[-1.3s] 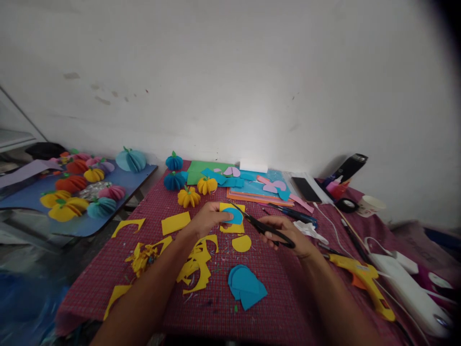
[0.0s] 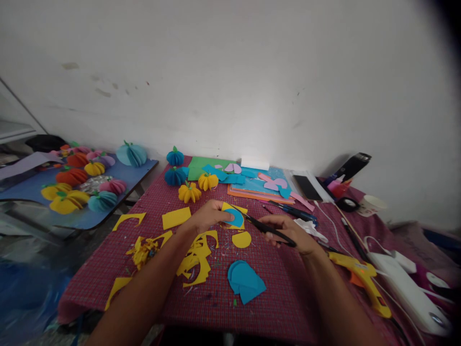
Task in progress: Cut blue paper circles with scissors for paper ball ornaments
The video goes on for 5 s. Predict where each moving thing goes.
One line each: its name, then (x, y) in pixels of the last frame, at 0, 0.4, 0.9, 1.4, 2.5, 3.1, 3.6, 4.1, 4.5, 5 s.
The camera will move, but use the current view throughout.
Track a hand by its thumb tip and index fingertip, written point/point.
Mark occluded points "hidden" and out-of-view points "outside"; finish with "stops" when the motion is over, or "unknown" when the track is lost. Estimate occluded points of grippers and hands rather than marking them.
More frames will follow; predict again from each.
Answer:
black-handled scissors: (261, 226) (262, 228) (262, 229) (262, 230) (260, 216) (263, 222) (267, 216) stops
rounded blue paper template: (234, 217) (234, 219) (235, 222) (235, 224) (232, 214) (239, 224) (241, 227) (239, 217) (231, 207) (224, 199)
yellow paper piece trimmed to a round shape: (234, 209) (234, 211) (234, 212) (235, 214) (233, 206) (240, 216) (242, 219) (244, 211) (234, 201) (229, 196)
left hand: (234, 218)/(236, 219) (234, 220)/(237, 221) (235, 223)/(235, 223) (235, 225)/(234, 225) (233, 214)/(231, 216) (239, 225)/(238, 226) (243, 229)/(241, 230) (243, 216)/(243, 214) (234, 206)/(234, 206) (227, 197)/(227, 195)
right hand: (265, 236)/(256, 225) (266, 238)/(257, 227) (264, 239)/(254, 227) (265, 241)/(255, 230) (261, 230)/(266, 229) (260, 221)/(259, 213) (248, 226)/(250, 230) (250, 223)/(246, 222) (264, 232)/(268, 222) (269, 230)/(267, 220)

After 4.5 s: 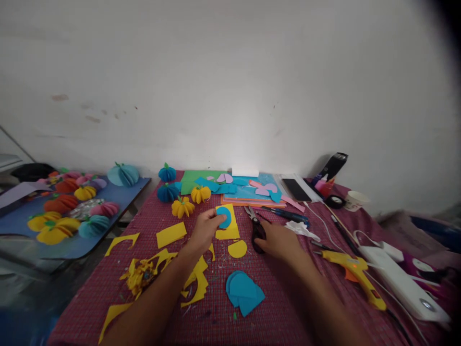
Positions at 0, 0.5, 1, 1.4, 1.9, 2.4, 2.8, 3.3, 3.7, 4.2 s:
black-handled scissors: (256, 225) (257, 222) (257, 209) (240, 229) stops
rounded blue paper template: (223, 217) (216, 211) (215, 211) (210, 207) (209, 207) (217, 211) (220, 214) stops
yellow paper piece trimmed to a round shape: (226, 211) (221, 207) (219, 206) (213, 201) (208, 197) (218, 203) (218, 205) stops
left hand: (226, 216)/(226, 217) (219, 209)/(219, 207) (217, 208)/(218, 206) (213, 205)/(211, 203) (212, 205)/(210, 203) (220, 209)/(219, 208) (224, 213)/(223, 213) stops
right hand: (259, 239)/(263, 228) (263, 236)/(261, 226) (261, 223)/(256, 216) (248, 238)/(241, 234) (248, 236)/(243, 237) (246, 234)/(239, 232) (244, 234)/(240, 234) (244, 235)/(237, 231) (243, 236)/(238, 232) (245, 236)/(241, 235)

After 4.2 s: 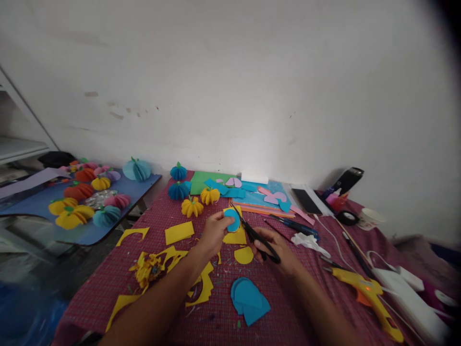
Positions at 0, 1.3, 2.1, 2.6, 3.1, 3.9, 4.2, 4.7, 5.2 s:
black-handled scissors: (251, 233) (252, 233) (255, 234) (256, 235) (257, 237) (259, 239) (261, 241) stops
rounded blue paper template: (232, 220) (233, 223) (234, 224) (234, 226) (233, 227) (234, 231) (234, 234) (234, 236) (234, 238)
yellow paper piece trimmed to a round shape: (232, 210) (234, 212) (236, 216) (237, 217) (237, 218) (238, 223) (237, 226) (237, 228) (236, 229)
left hand: (235, 219)/(234, 219) (237, 222)/(235, 220) (237, 223)/(235, 222) (237, 226)/(238, 224) (237, 227)/(237, 225) (237, 231)/(238, 230) (237, 234)/(236, 233) (237, 237)/(236, 236) (236, 240)/(237, 239)
right hand: (255, 242)/(250, 240) (256, 242)/(250, 239) (257, 244)/(253, 242) (257, 244)/(251, 241) (259, 245)/(253, 241) (260, 248)/(253, 242) (263, 251)/(254, 243) stops

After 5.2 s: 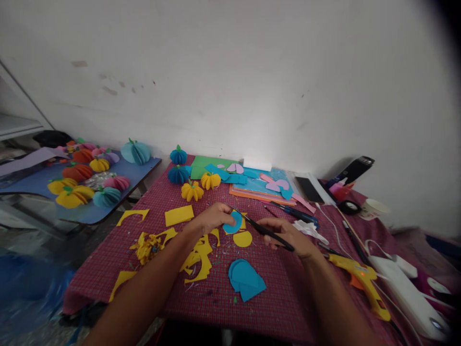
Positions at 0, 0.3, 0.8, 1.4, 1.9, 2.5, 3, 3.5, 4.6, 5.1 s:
black-handled scissors: (261, 229) (262, 229) (264, 233) (258, 229) (263, 232) (258, 231) (261, 234) (263, 236) (268, 214) (276, 218)
rounded blue paper template: (233, 222) (233, 223) (233, 226) (233, 224) (233, 227) (233, 227) (233, 229) (233, 231) hidden (233, 204)
left hand: (235, 224)/(236, 224) (235, 225)/(236, 225) (235, 229)/(239, 228) (235, 226)/(237, 226) (237, 230)/(240, 229) (235, 229)/(239, 229) (236, 231)/(238, 231) (235, 233)/(232, 233) unknown
right hand: (263, 239)/(254, 229) (263, 239)/(254, 229) (266, 244)/(256, 234) (261, 240)/(252, 230) (265, 244)/(256, 234) (262, 243)/(252, 232) (265, 244)/(255, 235) (265, 247)/(257, 238) (272, 227)/(272, 217) (249, 234)/(250, 231)

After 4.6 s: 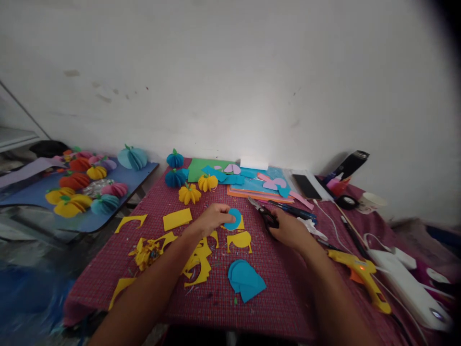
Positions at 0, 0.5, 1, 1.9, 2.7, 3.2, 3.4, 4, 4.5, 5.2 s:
rounded blue paper template: hidden (230, 205) (224, 201) (225, 201) (227, 201) (242, 211) (244, 212) (247, 212) (233, 201) (231, 198)
yellow paper piece trimmed to a round shape: hidden hidden hidden hidden hidden hidden hidden hidden (258, 221) (240, 239)
arch-shaped yellow paper offcut: (238, 239) (236, 239) (237, 238) (237, 239) (272, 206) (273, 210) stops
right hand: (270, 226)/(270, 216) (247, 234)/(248, 231) (252, 230)/(251, 234) (255, 245)/(244, 241) (278, 210)/(276, 204) (248, 218)/(249, 222) (253, 215)/(254, 222) (256, 213)/(258, 220) (266, 220)/(264, 225) (252, 225)/(248, 223)

